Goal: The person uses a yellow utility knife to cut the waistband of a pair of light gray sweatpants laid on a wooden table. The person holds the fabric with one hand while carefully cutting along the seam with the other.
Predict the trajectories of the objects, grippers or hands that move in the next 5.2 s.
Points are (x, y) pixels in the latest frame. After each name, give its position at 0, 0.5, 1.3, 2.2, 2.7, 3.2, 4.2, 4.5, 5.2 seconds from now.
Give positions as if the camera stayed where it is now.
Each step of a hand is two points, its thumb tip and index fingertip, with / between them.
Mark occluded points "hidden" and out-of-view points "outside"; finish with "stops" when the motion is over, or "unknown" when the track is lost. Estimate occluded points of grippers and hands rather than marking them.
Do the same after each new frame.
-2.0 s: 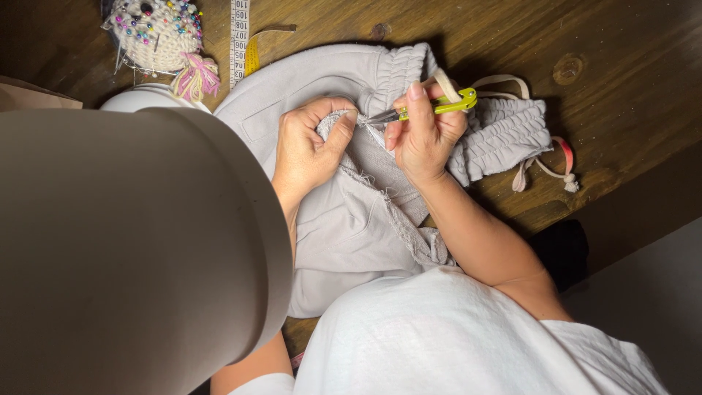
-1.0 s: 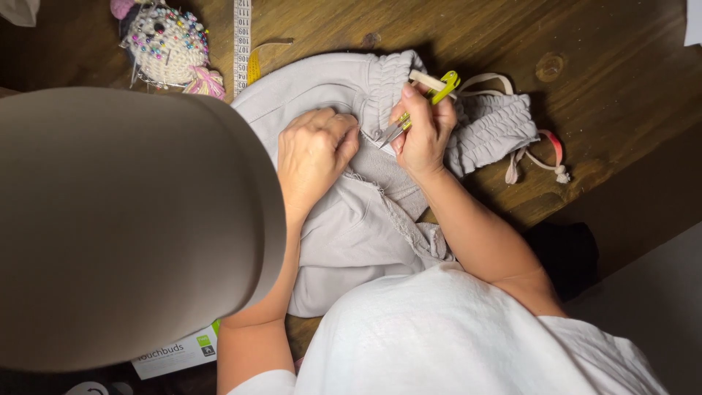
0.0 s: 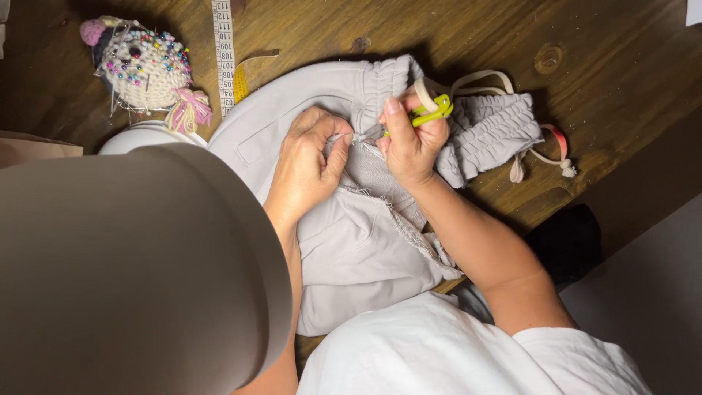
yellow thread snips: (421, 118) (421, 123) (425, 107) (413, 45) (412, 35) (412, 44) (412, 39) (414, 39) (444, 5)
light gray sweatpants: (356, 206) (353, 205) (354, 207) (369, 168) (385, 165) stops
left hand: (350, 134)/(348, 138) (349, 133)/(348, 137) (358, 132)/(356, 136) (358, 92)/(360, 90) (355, 93)/(358, 94) (355, 89)/(360, 91) (351, 88)/(359, 93) (352, 89)/(359, 92) (365, 94)/(358, 87)
right hand: (392, 98)/(388, 117) (394, 102)/(392, 123) (400, 88)/(393, 107) (384, 31)/(389, 54) (371, 35)/(378, 51) (374, 40)/(385, 60) (371, 42)/(382, 59) (373, 42)/(387, 62) outside/(409, 34)

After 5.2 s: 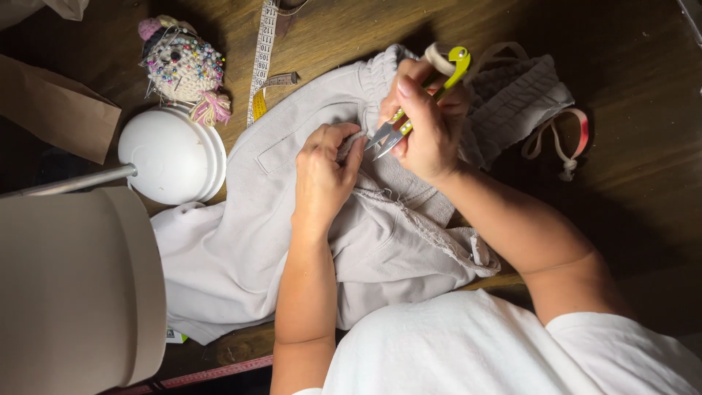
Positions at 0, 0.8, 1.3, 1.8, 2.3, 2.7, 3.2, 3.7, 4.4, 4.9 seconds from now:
yellow thread snips: (430, 101) (416, 110) (425, 98) (416, 107) (409, 98) (413, 98) (405, 110) (418, 92) (412, 98) (395, 110)
left hand: (360, 140)/(357, 132) (351, 133)/(355, 134) (350, 133)/(356, 134) (351, 132)/(354, 135) (344, 128)/(352, 132) (343, 131)/(353, 128) (345, 127)/(354, 131) (361, 144)/(351, 128) (337, 137)/(349, 124) (336, 136)/(348, 123)
right hand: (400, 79)/(395, 113) (384, 93)/(391, 110) (395, 77)/(389, 104) (382, 92)/(392, 115) (375, 88)/(379, 110) (381, 87)/(383, 108) (369, 99)/(379, 116) (389, 84)/(389, 86) (384, 86)/(385, 69) (356, 105)/(373, 119)

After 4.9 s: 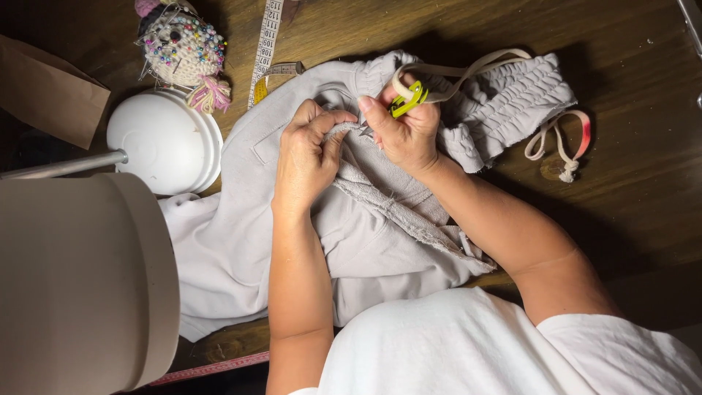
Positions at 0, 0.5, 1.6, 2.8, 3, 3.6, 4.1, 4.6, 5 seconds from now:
yellow thread snips: (404, 106) (417, 97) (408, 102) (406, 100) (401, 101) (417, 83) (419, 87) (413, 88) (435, 76)
left hand: (340, 130)/(353, 117) (342, 126)/(354, 116) (342, 126)/(350, 115) (343, 123)/(350, 111) (343, 123)/(351, 111) (360, 126)/(350, 107) (347, 118)/(350, 105) stops
right hand: (365, 99)/(381, 114) (384, 78)/(395, 101) (371, 92)/(389, 103) (369, 90)/(385, 104) (361, 91)/(385, 109) (389, 57)/(381, 93) (387, 66)/(395, 87) (379, 69)/(396, 92) (412, 53)/(412, 46)

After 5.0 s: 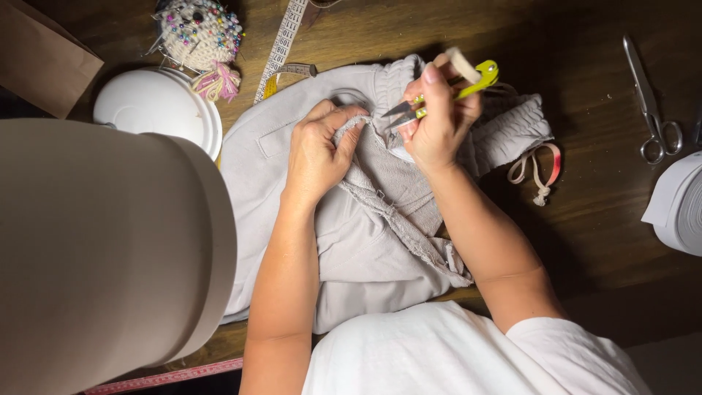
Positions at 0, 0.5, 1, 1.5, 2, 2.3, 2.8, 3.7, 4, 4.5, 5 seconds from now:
yellow thread snips: (449, 94) (433, 97) (420, 96) (424, 99) (425, 96) (418, 90) (420, 89) (409, 96) (445, 95) (435, 92) (427, 96)
left hand: (358, 125)/(365, 112) (350, 115)/(362, 109) (351, 116)/(363, 109) (351, 114)/(359, 107) (350, 114)/(358, 108) (346, 119)/(356, 110) (346, 111)/(352, 107) (346, 111)/(352, 113) (345, 112)/(352, 108) (361, 108)/(356, 119) (357, 114)/(363, 107)
right hand: (432, 71)/(430, 65) (411, 74)/(410, 89) (389, 77)/(399, 101) (395, 80)/(401, 100) (398, 75)/(402, 95) (381, 78)/(399, 101) (390, 75)/(392, 93) (370, 85)/(381, 107) (424, 78)/(429, 65) (419, 66)/(411, 85) (405, 73)/(401, 93)

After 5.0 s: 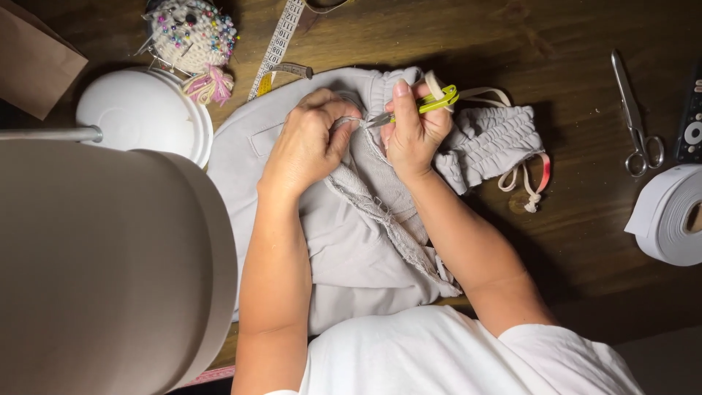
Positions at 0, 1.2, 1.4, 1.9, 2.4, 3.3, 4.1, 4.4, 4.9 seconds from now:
yellow thread snips: (424, 106) (426, 100) (424, 96) (441, 106) (442, 106) (432, 102) (430, 101) (429, 99) (436, 104)
right hand: (403, 83)/(398, 102) (407, 77)/(402, 97) (393, 78)/(395, 98) (419, 86)/(416, 107) (428, 80)/(414, 102) (403, 80)/(404, 99) (401, 81)/(405, 91) (399, 77)/(400, 92) (412, 80)/(411, 96)

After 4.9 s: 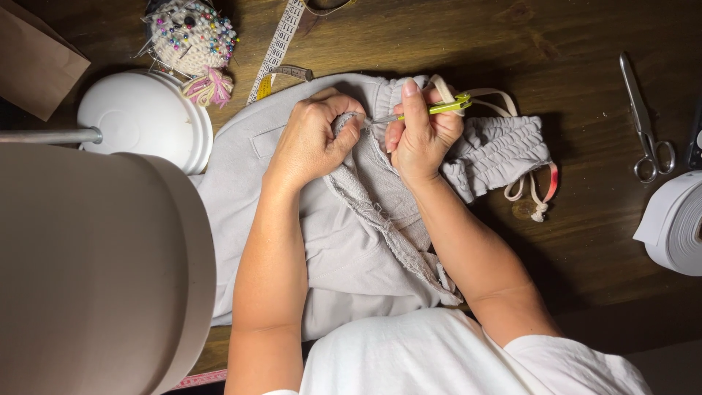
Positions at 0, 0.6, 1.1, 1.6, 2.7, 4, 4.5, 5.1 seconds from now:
yellow thread snips: (434, 109) (433, 106) (434, 107) (429, 108) (435, 109) (433, 117) (438, 104) (424, 97)
right hand: (410, 84)/(410, 100) (406, 84)/(406, 106) (410, 84)/(408, 106) (397, 84)/(399, 107) (413, 82)/(408, 103) (451, 77)/(424, 100) (422, 76)/(405, 100) (398, 73)/(404, 98)

